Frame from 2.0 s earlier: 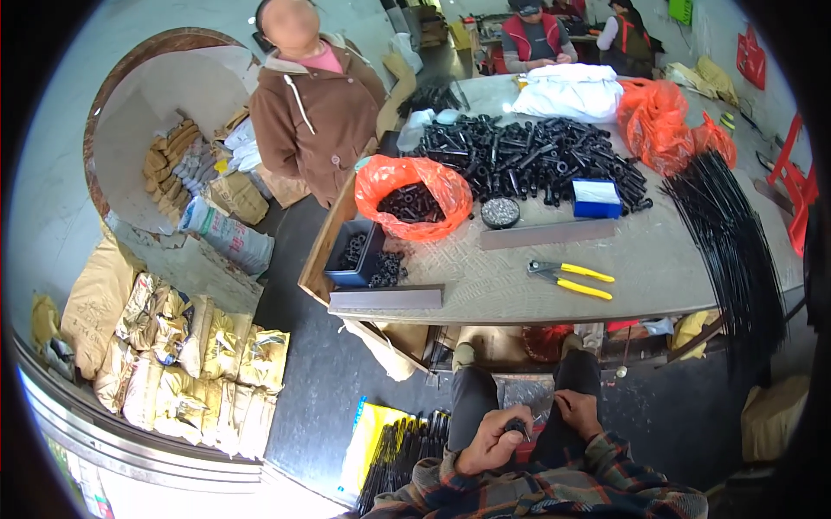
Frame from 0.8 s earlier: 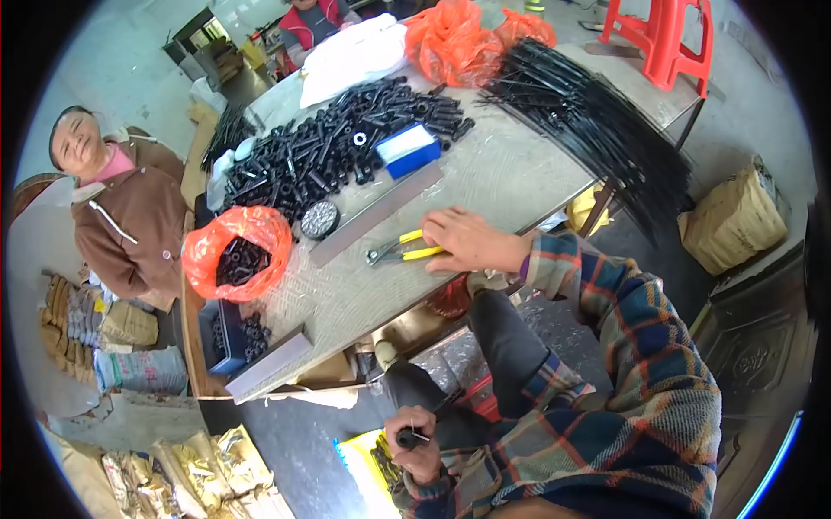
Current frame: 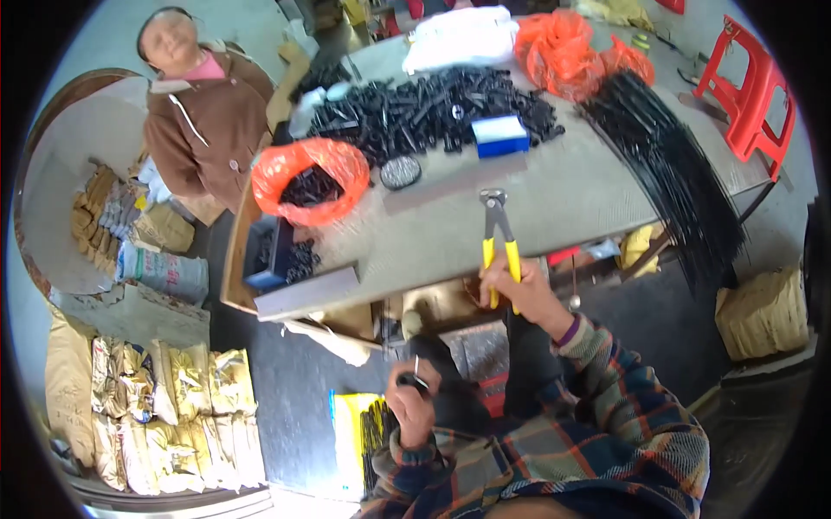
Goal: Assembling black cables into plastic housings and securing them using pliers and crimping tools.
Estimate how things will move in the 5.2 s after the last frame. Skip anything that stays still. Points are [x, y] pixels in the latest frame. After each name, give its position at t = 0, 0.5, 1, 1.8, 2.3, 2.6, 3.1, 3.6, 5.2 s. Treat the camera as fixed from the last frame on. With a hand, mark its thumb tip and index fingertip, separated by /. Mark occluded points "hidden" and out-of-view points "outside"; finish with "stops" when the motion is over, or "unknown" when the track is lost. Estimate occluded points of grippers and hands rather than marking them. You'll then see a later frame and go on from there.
yellow-handled pliers: [497, 237] [439, 288] [470, 333] [513, 391] [503, 356] [530, 388] [533, 399] [499, 359] [390, 152]
black rib assembly with round plastic hub: [409, 381] [429, 377] [413, 375] [440, 408] [446, 394] [464, 405] [464, 411] [442, 385] [397, 356]
left hand: [403, 393]/[426, 377] [420, 392]/[445, 375] [390, 386]/[430, 359] [473, 436]/[462, 369] [491, 404]/[464, 360] [488, 426]/[483, 365] [488, 439]/[498, 381] [475, 402]/[457, 355] [383, 361]/[414, 341]
right hand: [491, 277]/[487, 279] [445, 362]/[437, 348] [490, 298]/[458, 291] [543, 388]/[532, 376] [534, 337]/[518, 326] [557, 385]/[535, 369] [566, 394]/[537, 381] [534, 350]/[511, 336] [410, 165]/[411, 161]

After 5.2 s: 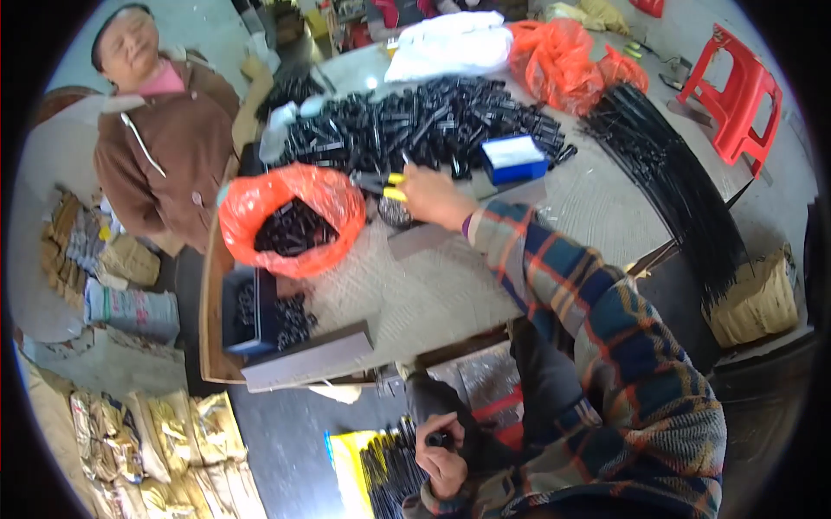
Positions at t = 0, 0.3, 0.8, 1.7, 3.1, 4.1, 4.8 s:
yellow-handled pliers: [384, 186] [386, 180] [484, 374] [511, 423] [474, 405] [506, 419] [523, 436]
black rib assembly with round plastic hub: [439, 441] [442, 455] [451, 471] [481, 488] [444, 493] [452, 484] [455, 483]
left hand: [429, 454]/[451, 418] [424, 465]/[448, 429] [433, 495]/[462, 443] [477, 512]/[482, 460] [448, 504]/[449, 459] [447, 510]/[453, 444] [447, 506]/[470, 442]
right hand: [410, 201]/[409, 196] [403, 204]/[402, 192] [476, 468]/[473, 456] [498, 486]/[500, 480] [466, 482]/[463, 473] [541, 420]/[517, 409] [557, 435]/[540, 434]

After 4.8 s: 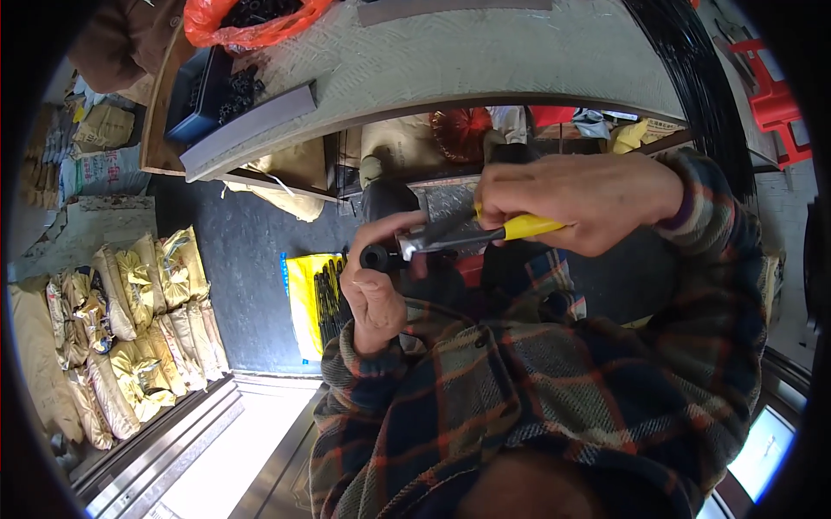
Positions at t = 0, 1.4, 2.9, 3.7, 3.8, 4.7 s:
yellow-handled pliers: [478, 231] [549, 46] stops
black rib assembly with round plastic hub: [377, 257] [365, 305] hidden hidden hidden hidden
bundle of thin black ribs: hidden hidden outside hidden hidden [564, 5]
left hand: [356, 281]/[408, 211] [337, 272]/[308, 265] [413, 230]/[394, 209] [434, 210]/[425, 184] [455, 198]/[451, 171] outside
right hand: [522, 222]/[500, 208] [648, 86]/[661, 67] outside/[688, 6] unknown

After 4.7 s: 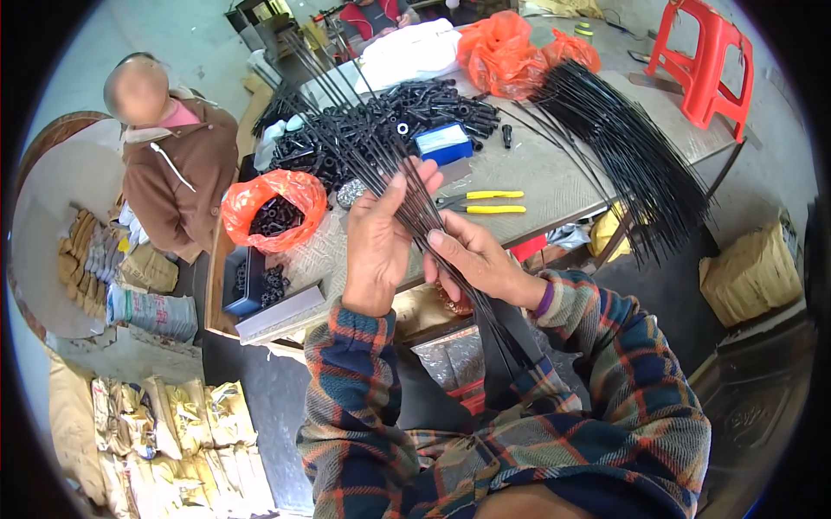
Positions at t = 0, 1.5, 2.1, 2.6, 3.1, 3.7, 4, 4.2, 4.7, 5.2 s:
bundle of thin black ribs: [418, 214] [346, 223] [393, 219] [348, 231] [389, 243] [394, 297] [402, 284] [402, 275] [403, 280] [401, 282]
short silver wire: hidden hidden hidden hidden hidden hidden hidden hidden [442, 143] [382, 185]
left hand: [399, 176]/[414, 162] [362, 212]/[354, 183] [377, 221]/[374, 207] [364, 228]/[368, 216] [363, 199]/[366, 189] [410, 319]/[397, 255] [414, 293]/[405, 246] [417, 297]/[408, 245] [408, 287]/[406, 245] [390, 273]/[397, 241]
right hand: [436, 237]/[418, 236] [574, 132]/[580, 133] [411, 250]/[399, 260] [410, 297]/[394, 298] [416, 292]/[402, 290] [415, 334]/[407, 329] [446, 316]/[442, 308] [443, 190]/[438, 193] [453, 131]/[452, 134] [401, 184]/[393, 184]

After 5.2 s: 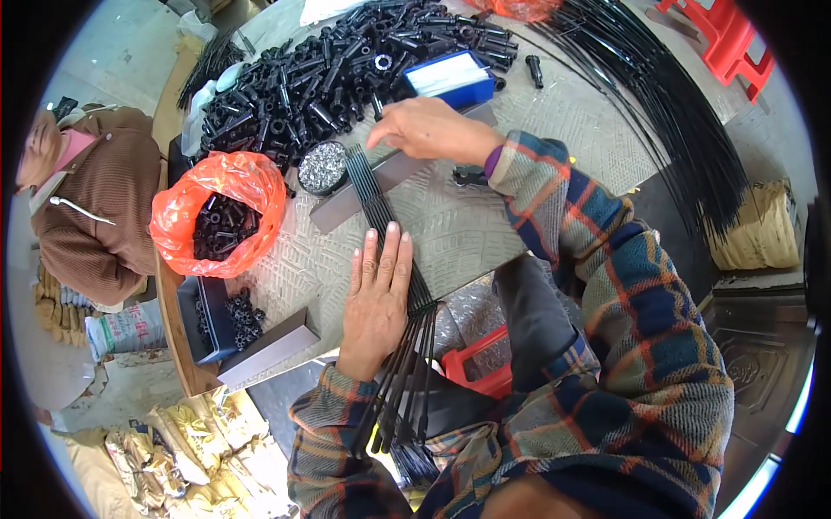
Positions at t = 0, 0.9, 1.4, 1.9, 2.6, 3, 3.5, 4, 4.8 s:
bundle of thin black ribs: [418, 298] [416, 300] [416, 301] [414, 300] [414, 300] [412, 303] [425, 318] [424, 321] [426, 326]
left hand: [399, 286]/[402, 239] [434, 306]/[404, 239] [442, 306]/[404, 238] [437, 309]/[397, 237] [439, 312]/[395, 241] [437, 315]/[394, 242] [454, 331]/[410, 261] stops
right hand: [390, 146]/[378, 147] [388, 137]/[375, 140] [387, 139]/[375, 142] [384, 139]/[373, 141] [388, 136]/[388, 137] [388, 99]/[385, 94] [445, 64]/[439, 64] [393, 150]/[382, 154] [389, 151]/[376, 156]

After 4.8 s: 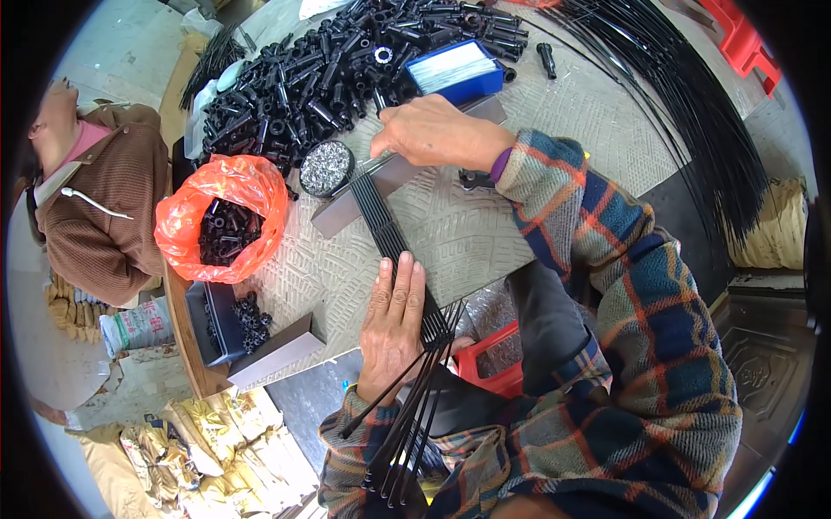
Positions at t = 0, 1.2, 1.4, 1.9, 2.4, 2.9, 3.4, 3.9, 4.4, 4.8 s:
bundle of thin black ribs: [434, 331] [440, 330] [441, 330] [425, 304] [427, 282] [417, 277] [428, 343] [420, 401] [429, 397] [419, 385]
short silver wire: hidden hidden hidden hidden hidden [395, 141] [395, 198] [402, 380] [415, 402] [433, 412]
right hand: [395, 147]/[381, 153] [376, 157]/[379, 157] [377, 154]/[378, 153] [404, 87]/[404, 85] [472, 52]/[469, 48] [407, 117]/[409, 117] [524, 269]/[506, 263] [471, 351]/[418, 385] [488, 362]/[430, 414] [474, 388]/[459, 417]

